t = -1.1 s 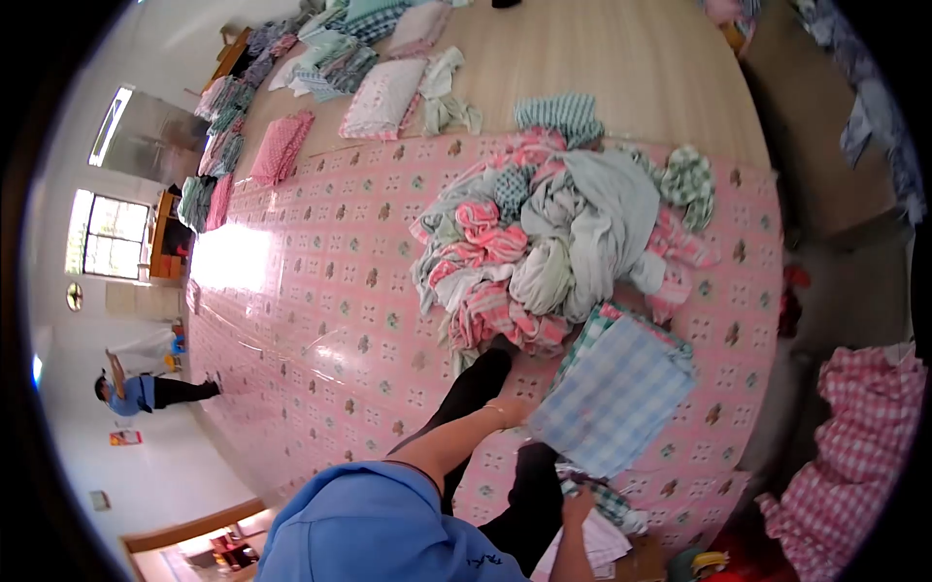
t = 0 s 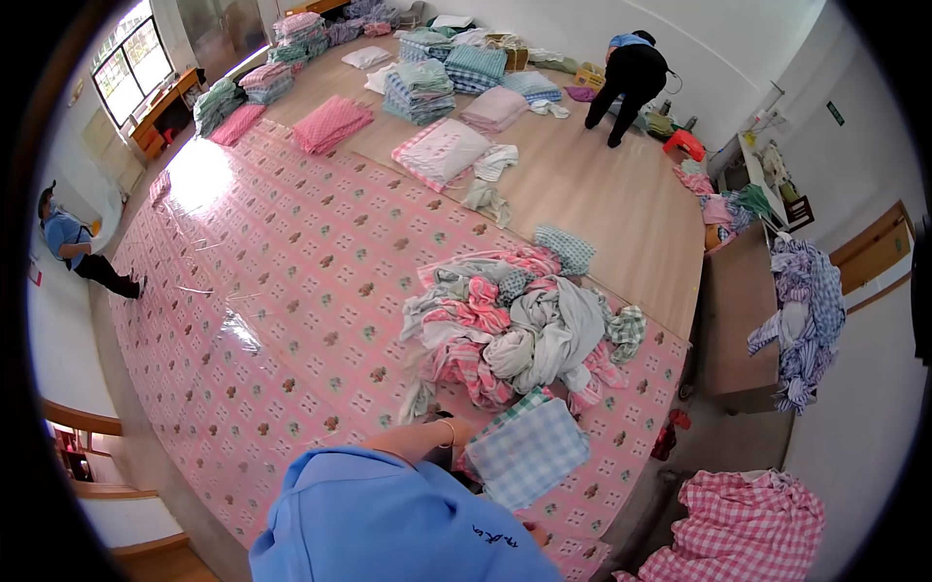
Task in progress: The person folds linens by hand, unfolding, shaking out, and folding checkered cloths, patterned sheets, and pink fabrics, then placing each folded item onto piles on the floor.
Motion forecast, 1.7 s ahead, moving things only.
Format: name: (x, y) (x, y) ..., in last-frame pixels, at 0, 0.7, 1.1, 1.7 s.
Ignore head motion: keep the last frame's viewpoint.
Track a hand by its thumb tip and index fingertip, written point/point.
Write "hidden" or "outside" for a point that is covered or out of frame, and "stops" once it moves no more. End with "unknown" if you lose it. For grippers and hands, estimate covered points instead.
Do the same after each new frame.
left hand: (469, 436)/(465, 435) (416, 370)/(415, 368) (430, 404)/(427, 402) (378, 406)/(376, 403)
right hand: (523, 526)/(525, 522) (515, 479)/(517, 471) (512, 498)/(512, 490) (481, 477)/(484, 477)

